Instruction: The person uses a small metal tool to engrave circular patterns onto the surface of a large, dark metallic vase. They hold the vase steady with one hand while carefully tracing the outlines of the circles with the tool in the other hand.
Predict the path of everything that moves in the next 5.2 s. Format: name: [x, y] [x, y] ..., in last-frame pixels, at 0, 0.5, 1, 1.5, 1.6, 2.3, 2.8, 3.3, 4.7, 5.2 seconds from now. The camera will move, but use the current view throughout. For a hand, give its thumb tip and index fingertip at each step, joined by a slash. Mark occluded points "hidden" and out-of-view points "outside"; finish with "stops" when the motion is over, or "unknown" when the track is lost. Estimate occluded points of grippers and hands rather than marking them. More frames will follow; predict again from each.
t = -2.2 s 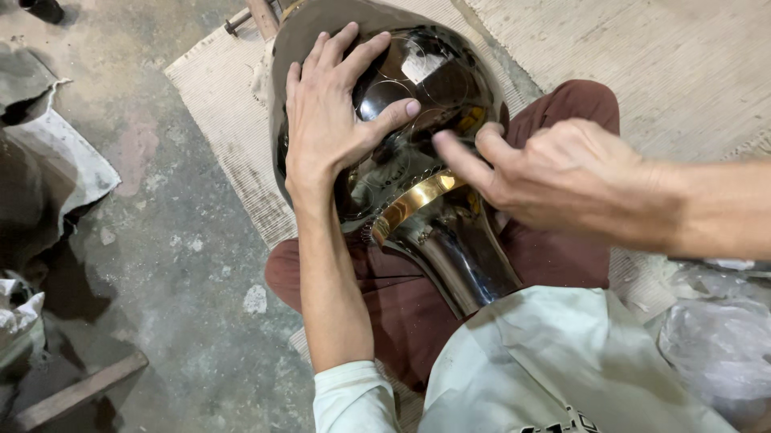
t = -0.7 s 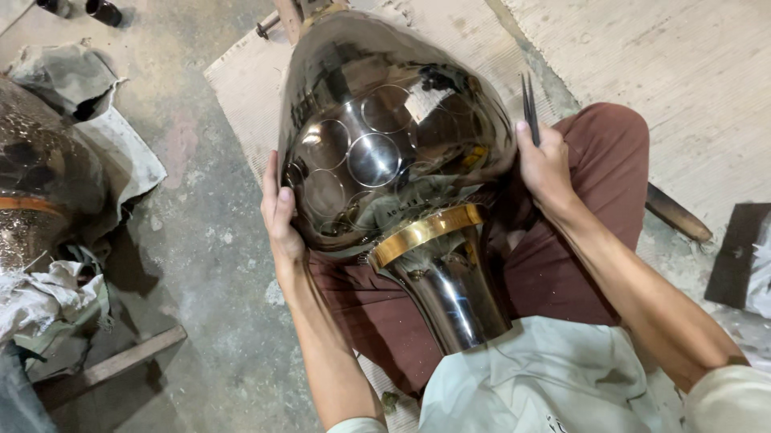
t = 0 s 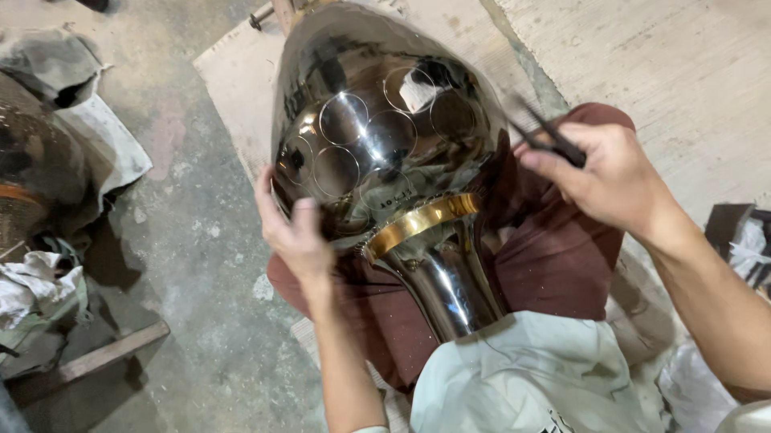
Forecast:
small metal divider compass: [545, 135] [494, 178] [485, 177] [490, 173] [484, 173] [466, 184] [485, 182] [476, 168] [462, 151] [471, 145]
left hand: [304, 193]/[264, 159] [454, 161]/[373, 112] [452, 164]/[370, 118] [453, 161]/[369, 118] [452, 162]/[366, 119] [450, 182]/[372, 127] [447, 192]/[376, 141] [468, 217]/[415, 178] [516, 302]/[500, 270] [464, 158]/[464, 148]
right hand: [524, 158]/[521, 154] [501, 209]/[503, 163] [495, 205]/[490, 165] [491, 203]/[493, 160] [488, 200]/[485, 157] [486, 198]/[458, 176] [496, 209]/[506, 200] [492, 179]/[461, 150] [467, 156]/[499, 175] [465, 152]/[472, 123]

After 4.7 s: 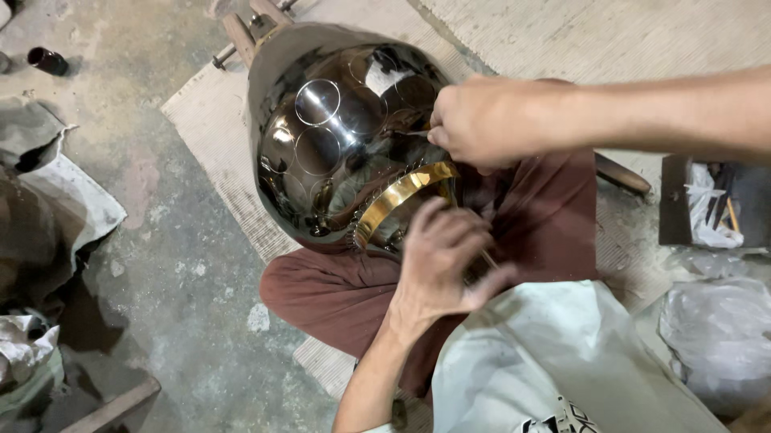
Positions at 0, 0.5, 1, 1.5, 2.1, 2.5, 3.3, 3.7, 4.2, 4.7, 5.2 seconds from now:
dark metallic vase with gold band: [365, 150] [363, 148] [364, 144] [364, 144] [364, 140] [363, 142] [359, 133] [357, 141] stops
small metal divider compass: [428, 132] [435, 126] [444, 127] [454, 128] [498, 103] [466, 90] [467, 137] [446, 145] [442, 145] [440, 144] [428, 158]
left hand: [505, 264]/[484, 239] [431, 140]/[430, 130] [360, 103]/[319, 53] [353, 110]/[317, 57] [295, 119]/[264, 98] [248, 158]/[238, 134] [377, 177]/[289, 141] [419, 149]/[334, 110] [420, 149]/[333, 112] [418, 149]/[332, 111] [408, 176]/[338, 122]
right hand: [433, 135]/[465, 149] [431, 131]/[433, 108] [436, 166]/[414, 134] [479, 129]/[474, 112] [482, 110]/[450, 78] [445, 61]/[432, 69] [479, 161]/[477, 119] [460, 168]/[449, 130] [456, 171]/[447, 134] [452, 170]/[444, 131] [453, 173]/[430, 158]

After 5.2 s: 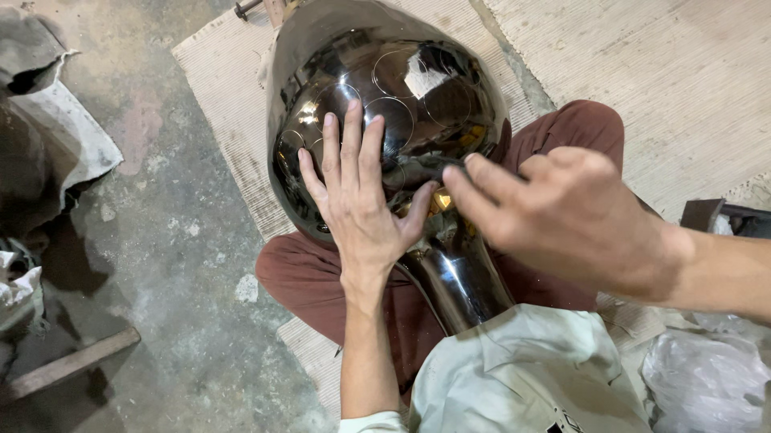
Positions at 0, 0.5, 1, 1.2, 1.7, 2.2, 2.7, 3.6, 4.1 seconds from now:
small metal divider compass: [460, 171] [483, 170] [459, 151] [447, 142] [454, 150] [459, 157] [464, 163] [467, 167] [469, 169]
left hand: [433, 183]/[372, 115] [431, 194]/[376, 131] [436, 184]/[376, 117] [403, 167]/[357, 88] [371, 115]/[360, 41] [377, 109]/[356, 34] [461, 151]/[456, 127] [414, 116]/[389, 32] [407, 118]/[384, 33]
right hand: [485, 192]/[463, 172] [505, 199]/[487, 185] [467, 150]/[445, 117] [467, 149]/[433, 120] [482, 134]/[452, 113] [480, 156]/[493, 162] [465, 149]/[513, 177] [453, 204]/[430, 141] [507, 185]/[447, 153]

